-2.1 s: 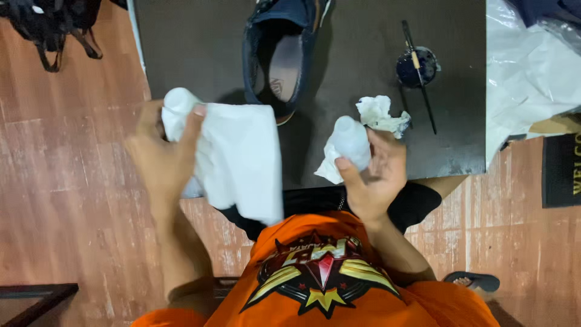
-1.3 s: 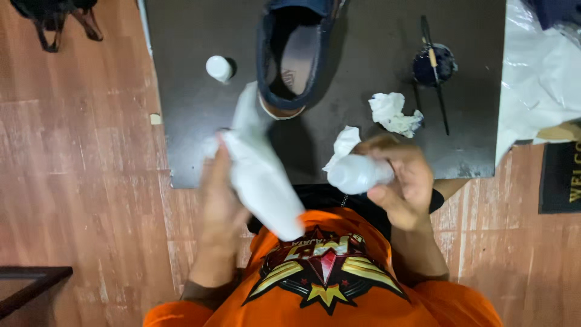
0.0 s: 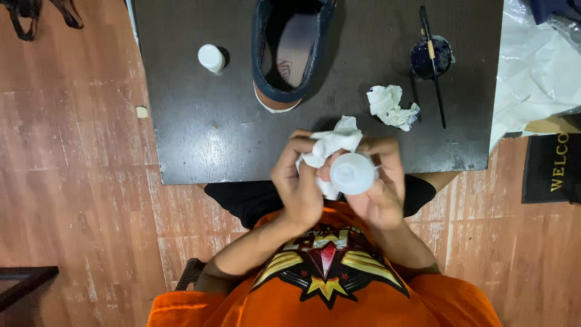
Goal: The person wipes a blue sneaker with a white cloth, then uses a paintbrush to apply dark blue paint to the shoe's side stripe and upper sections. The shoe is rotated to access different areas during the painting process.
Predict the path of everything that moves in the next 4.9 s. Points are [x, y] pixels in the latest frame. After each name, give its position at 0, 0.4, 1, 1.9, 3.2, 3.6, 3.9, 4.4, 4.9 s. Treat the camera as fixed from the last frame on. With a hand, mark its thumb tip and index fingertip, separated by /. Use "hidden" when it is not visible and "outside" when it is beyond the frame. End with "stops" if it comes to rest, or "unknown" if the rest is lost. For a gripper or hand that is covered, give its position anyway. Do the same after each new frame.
blue sneaker with brown stripe: [290, 41] [290, 41] [290, 41] [290, 41] [290, 41] [290, 41] [290, 41] [291, 18] [293, 49]
white wiping cloth: [325, 150] [313, 137] [316, 133] [338, 155] [371, 124] [392, 126] [402, 141] [389, 79] [358, 83]
translucent squeeze bottle: [352, 174] [384, 173] [368, 146] [401, 135] outside stops
left hand: [310, 148]/[319, 158] [313, 148]/[298, 130] [310, 142]/[294, 107] [321, 148]/[336, 141] [354, 121]/[359, 102] [369, 123]/[366, 109] [393, 125]/[385, 105] [293, 74]/[283, 87] [262, 104]/[266, 123]
right hand: [375, 187]/[366, 157] [409, 189]/[407, 146] [376, 157]/[394, 133] [401, 130]/[385, 132] outside [511, 61]/[516, 46] [441, 114]/[422, 103] [383, 74]/[386, 58] [354, 84]/[356, 67]

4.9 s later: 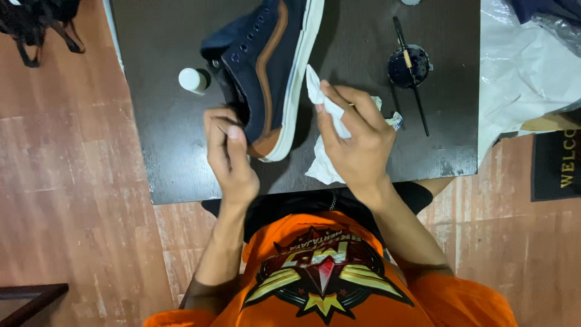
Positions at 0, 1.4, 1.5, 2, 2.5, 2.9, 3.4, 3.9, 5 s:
blue sneaker with brown stripe: [268, 68] [276, 84] [276, 84] [273, 81] [273, 76] [275, 75] stops
white wiping cloth: [327, 100] [309, 96] [306, 92] [300, 117] [300, 89] [297, 103] [309, 89] [295, 115] [296, 109]
left hand: [232, 127]/[240, 144] [252, 153]/[256, 171] [248, 152]/[252, 170] [228, 141]/[231, 162] [224, 131]/[227, 154] [225, 129]/[228, 152] [231, 128]/[233, 151] stops
right hand: [324, 101]/[323, 85] [319, 101]/[307, 92] [320, 100]/[308, 91] [318, 110]/[304, 101] [315, 91]/[298, 86] [310, 97]/[296, 93] [317, 91]/[302, 85] [302, 108]/[291, 104] [306, 104]/[292, 101]

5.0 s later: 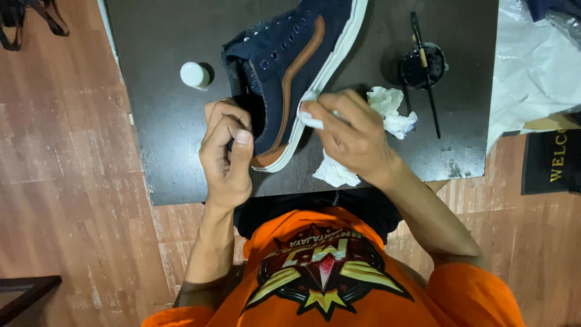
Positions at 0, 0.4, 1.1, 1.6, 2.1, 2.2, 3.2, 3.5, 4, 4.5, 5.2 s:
blue sneaker with brown stripe: [288, 69] [286, 69] [296, 66] [305, 69] [301, 70] [299, 71] [280, 65] [282, 64] stops
white wiping cloth: [310, 112] [305, 127] [311, 130] [311, 136] [316, 133] [317, 124] [407, 102] [336, 86] [311, 81] [322, 110] [432, 107]
left hand: [244, 129]/[245, 152] [238, 126]/[241, 150] [256, 122]/[254, 146] [261, 124]/[260, 149] [262, 124]/[261, 149] [263, 123]/[261, 148] [210, 109]/[214, 129] [215, 113]/[219, 131] [224, 113]/[226, 133] [228, 113]/[230, 136] [224, 114]/[226, 134]
right hand: [321, 106]/[306, 103] [322, 115]/[310, 109] [317, 128]/[304, 125] [322, 127]/[309, 126] [321, 121]/[305, 125] [323, 121]/[306, 125] [404, 94]/[397, 92] [339, 84]/[331, 74] [320, 80]/[303, 74] [321, 101]/[309, 101] [434, 94]/[454, 85]

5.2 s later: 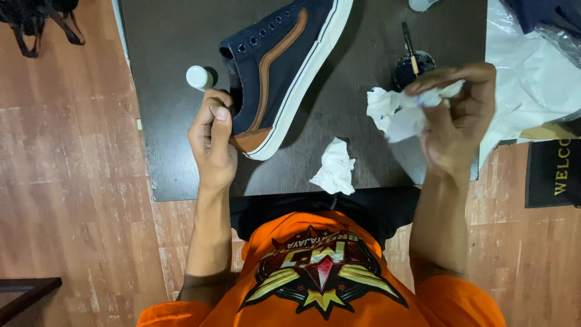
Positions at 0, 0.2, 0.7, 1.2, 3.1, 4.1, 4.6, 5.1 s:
blue sneaker with brown stripe: [281, 67] [282, 67] [285, 70] [290, 69] [316, 86] [341, 91] [355, 89] [360, 82]
white wiping cloth: [419, 107] [406, 112] [350, 100] [359, 99] hidden hidden hidden hidden
black paintbrush: [417, 71] [417, 71] [417, 71] [417, 71] [417, 71] [504, 73] [515, 93] [518, 86]
left hand: [224, 109]/[225, 129] [224, 109]/[225, 128] [238, 118]/[238, 137] [249, 126]/[251, 145] [370, 166]/[364, 156] [339, 152]/[340, 140] [338, 107]/[333, 111] [352, 68]/[352, 87]
right hand: [421, 95]/[438, 86] [417, 97]/[406, 100] [340, 96]/[325, 91] [345, 89]/[343, 90] outside [493, 106]/[488, 88] [523, 99]/[528, 90] [503, 86]/[505, 84]

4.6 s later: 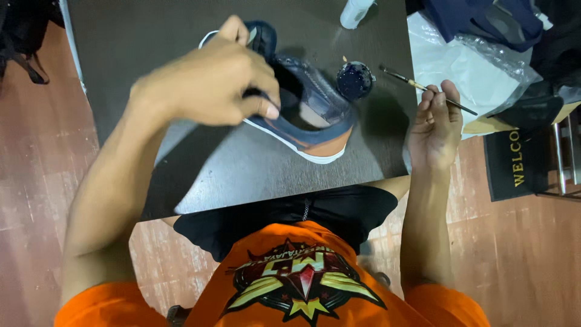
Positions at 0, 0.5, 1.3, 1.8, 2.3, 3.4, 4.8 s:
blue sneaker with brown stripe: [286, 95] [286, 88] [263, 74] [261, 81] [261, 82] [260, 79] [262, 74]
black paintbrush: [428, 91] [421, 83] [399, 106] [393, 127] [381, 125] [386, 148] [386, 152]
left hand: [273, 113]/[270, 117] [277, 76]/[279, 93] [235, 86]/[244, 105] [230, 95]/[239, 111] [231, 95]/[240, 111] [230, 96]/[241, 111] [242, 105]/[243, 110]
right hand: [441, 96]/[444, 89] [418, 86]/[420, 84] [381, 94]/[383, 93] [389, 136]/[392, 134] [364, 133]/[370, 131] [352, 155]/[359, 156] [345, 152]/[352, 159]

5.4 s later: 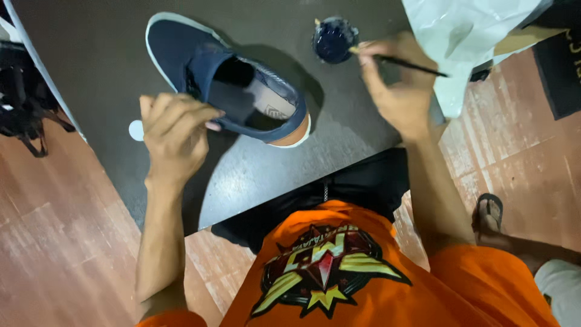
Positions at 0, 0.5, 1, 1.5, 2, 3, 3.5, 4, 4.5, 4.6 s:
blue sneaker with brown stripe: [229, 84] [260, 101] [250, 122] [245, 126] [246, 121] [245, 126] [243, 122] [233, 122] [227, 126] [227, 126]
black paintbrush: [392, 60] [381, 65] [406, 91] [362, 133] [328, 161] [389, 88] [373, 64] [417, 77] [329, 139] [316, 143]
left hand: [195, 107]/[218, 117] [248, 111]/[256, 116] [253, 113]/[254, 112] [253, 128]/[257, 114] [237, 120]/[238, 102] [240, 124]/[241, 110] [231, 111]/[234, 99] [227, 111]/[230, 102] stops
right hand: [364, 53]/[364, 52] [360, 54]/[359, 54] [388, 85]/[397, 81] [328, 124]/[341, 123] [297, 146]/[300, 147] [367, 70]/[369, 75] [353, 51]/[347, 54] [376, 62]/[379, 58] [294, 130]/[301, 127] [288, 130]/[294, 129]

